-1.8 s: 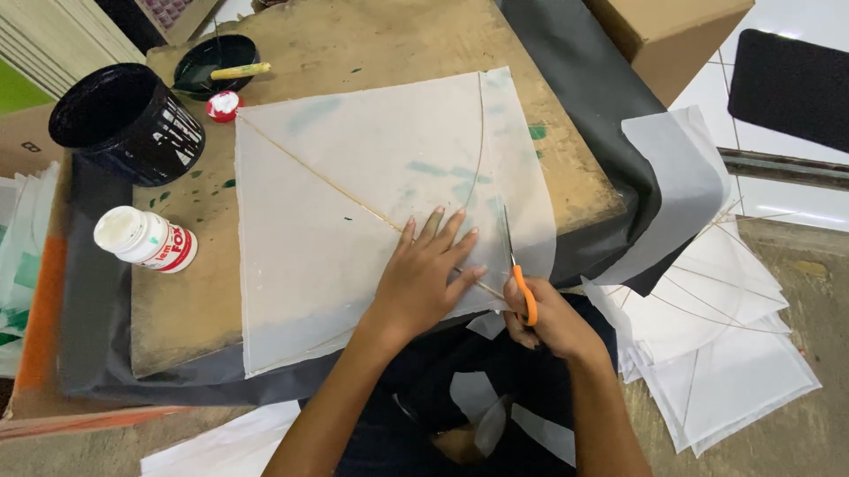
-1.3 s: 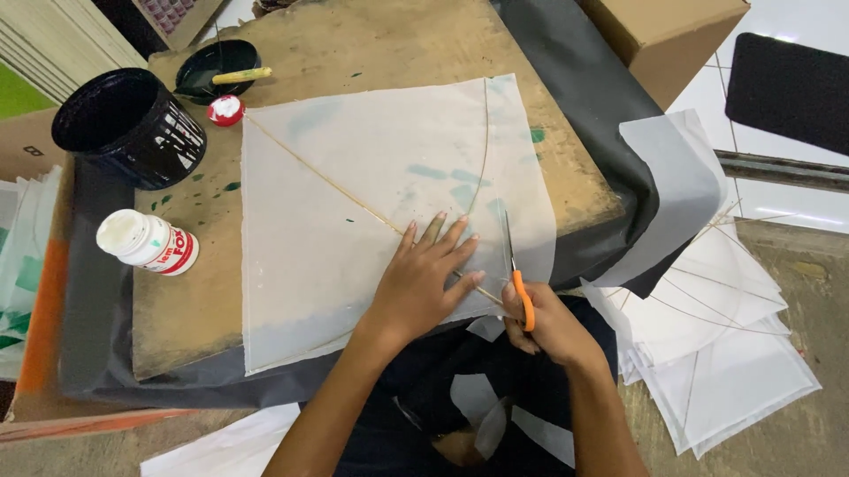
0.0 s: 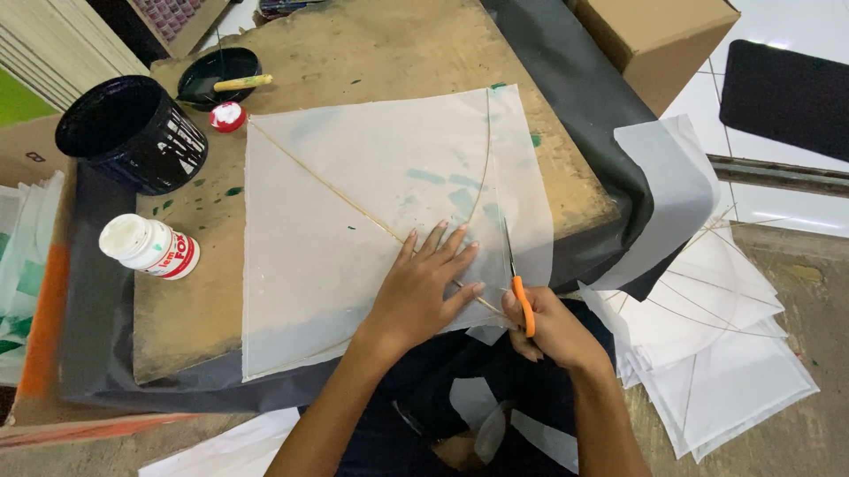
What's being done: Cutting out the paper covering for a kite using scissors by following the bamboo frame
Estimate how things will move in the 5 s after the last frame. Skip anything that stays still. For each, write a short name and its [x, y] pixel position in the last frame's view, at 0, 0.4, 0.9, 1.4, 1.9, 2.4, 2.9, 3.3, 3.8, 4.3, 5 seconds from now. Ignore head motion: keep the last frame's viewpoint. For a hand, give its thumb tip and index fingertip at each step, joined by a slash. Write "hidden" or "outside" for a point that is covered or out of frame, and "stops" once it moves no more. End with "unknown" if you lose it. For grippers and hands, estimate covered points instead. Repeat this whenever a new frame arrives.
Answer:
left hand: [484, 287]/[477, 248] [485, 293]/[480, 253] [485, 293]/[480, 253] [484, 298]/[481, 257] [486, 302]/[481, 260] [485, 302]/[481, 260] [488, 312]/[484, 266] stops
right hand: [497, 294]/[516, 331] [499, 285]/[511, 324] [496, 287]/[512, 325] [496, 290]/[513, 331] [497, 281]/[518, 326] [495, 288]/[512, 331] [491, 284]/[512, 325] [493, 282]/[514, 326] [491, 286]/[514, 326] [491, 290]/[508, 325] [502, 277]/[514, 326]

